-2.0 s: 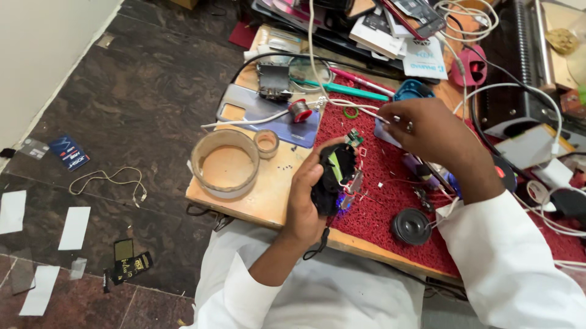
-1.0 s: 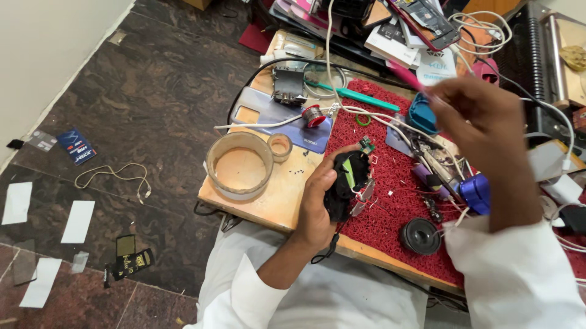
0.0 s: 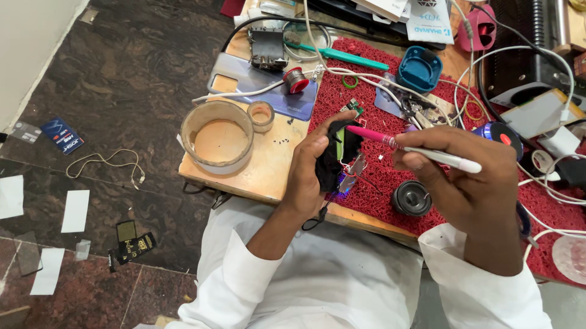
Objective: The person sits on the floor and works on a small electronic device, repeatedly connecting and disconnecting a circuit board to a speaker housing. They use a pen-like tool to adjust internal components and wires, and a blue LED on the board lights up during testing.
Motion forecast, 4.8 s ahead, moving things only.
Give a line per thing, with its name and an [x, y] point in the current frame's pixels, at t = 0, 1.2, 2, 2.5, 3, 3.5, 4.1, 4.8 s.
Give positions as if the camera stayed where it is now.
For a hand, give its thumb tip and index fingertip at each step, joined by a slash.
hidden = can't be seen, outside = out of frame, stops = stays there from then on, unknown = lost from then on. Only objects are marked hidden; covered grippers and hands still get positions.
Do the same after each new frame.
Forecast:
black round speaker housing: [337, 155] [349, 157] [341, 149] [326, 145] [332, 139] [333, 141] [333, 137] [341, 146]
pink and white pen: [412, 149] [431, 139] [427, 114] [438, 129] stops
metal tweezers: hidden hidden hidden [512, 215] [512, 215] [517, 229] outside [507, 216]
green cylindrical battery: [340, 144] [348, 152] [340, 137] [328, 133] [336, 129] [337, 131] [336, 126] [342, 136]
round circuit board with blue LED: [352, 174] [357, 176] [356, 170] [351, 166] [357, 165] [357, 167] [359, 164] [358, 169]
left hand: [323, 139]/[353, 115] [339, 140]/[362, 115] [321, 123]/[349, 104] [304, 121]/[337, 103] [309, 114]/[344, 106] [312, 117]/[346, 104] [309, 112]/[344, 98] [323, 121]/[357, 106]
right hand: [410, 154]/[405, 138] [407, 135]/[394, 126] [418, 115]/[425, 111] [539, 149]/outside outside [529, 255]/[542, 248] outside [502, 230]/[529, 231]

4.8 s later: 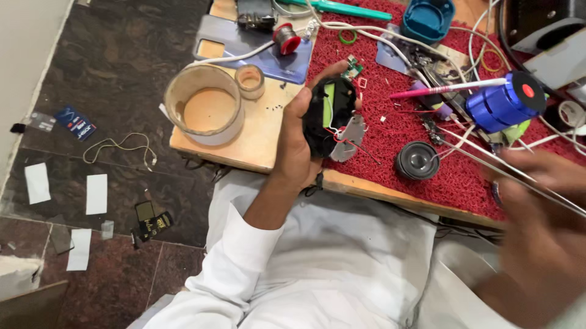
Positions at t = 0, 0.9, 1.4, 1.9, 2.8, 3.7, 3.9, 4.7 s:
black round speaker housing: [329, 116] [336, 119] [336, 121] [336, 118] [338, 120] [348, 123] [350, 122] [352, 120]
metal tweezers: [513, 174] [420, 110] [424, 100] [433, 84] [432, 98] [456, 78] [452, 76] [464, 87]
green cylindrical battery: [328, 105] [334, 108] [334, 109] [333, 108] [335, 111] [348, 116] [351, 116] [364, 113]
left hand: [305, 90]/[343, 71] [311, 93]/[347, 70] [315, 91]/[346, 70] [316, 90]/[348, 70] [319, 93]/[348, 73] [340, 104]/[360, 83] [344, 105]/[363, 84] [355, 111]/[368, 90]
right hand: [509, 190]/[539, 187] [400, 108]/[416, 98] [407, 93]/[428, 88] [416, 80]/[437, 72] [411, 99]/[434, 93] [437, 80]/[456, 71] [441, 82]/[452, 72] [455, 87]/[468, 83]

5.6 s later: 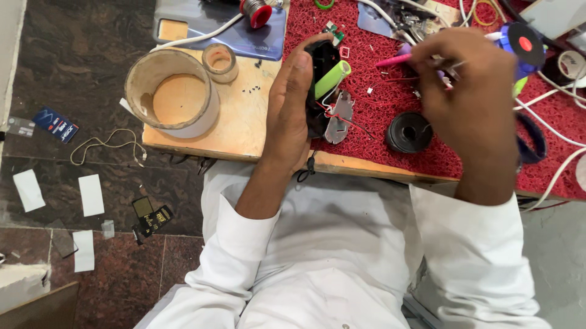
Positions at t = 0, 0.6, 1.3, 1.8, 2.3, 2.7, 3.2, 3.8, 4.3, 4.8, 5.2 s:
black round speaker housing: [320, 87] [320, 85] [329, 82] [334, 91] [319, 88] [311, 86] [314, 86] [318, 87] [317, 87] [328, 86] [333, 82]
metal tweezers: [449, 66] [375, 127] stops
green cylindrical battery: [331, 80] [328, 80] [341, 87] [375, 82] [379, 83] [398, 92] [407, 87] [390, 87] [394, 82] [367, 94] [352, 86]
round circuit board with blue LED: [339, 117] [336, 119] [338, 130] [339, 119] [336, 115] [352, 114] [360, 112] [353, 116] [361, 123] [391, 130] [372, 122]
left hand: [301, 57]/[328, 44] [305, 62]/[325, 35] [319, 67]/[335, 40] [317, 65]/[339, 40] [294, 64]/[324, 41] [281, 68]/[315, 40] [287, 67]/[319, 42] [293, 67]/[322, 43] [293, 68]/[322, 42] [319, 80]/[325, 46] [339, 89]/[340, 62]
right hand: [419, 63]/[421, 53] [338, 86]/[338, 60] [342, 98]/[346, 76] [363, 89]/[375, 69] [370, 98]/[378, 72] [399, 108]/[383, 89] [407, 104]/[395, 89] [378, 118]/[395, 61] [403, 112]/[414, 63] [388, 73]/[377, 83] [357, 75]/[357, 86]

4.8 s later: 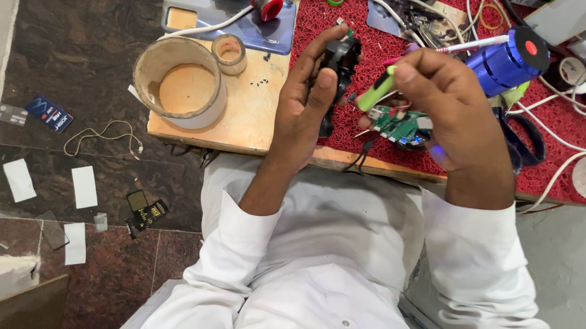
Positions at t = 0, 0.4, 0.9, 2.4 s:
black round speaker housing: [338, 80] [344, 77] [342, 73] [344, 94]
green cylindrical battery: [377, 90] [361, 81] [358, 80] [355, 70]
round circuit board with blue LED: [401, 126] [382, 118] [384, 119] [373, 109]
left hand: [330, 74]/[336, 40] [350, 84]/[350, 57] [345, 77]/[347, 54] [347, 78]/[354, 53]
right hand: [400, 68]/[388, 79] [367, 70]/[367, 81] [364, 85]/[369, 77] [359, 75]/[368, 62]

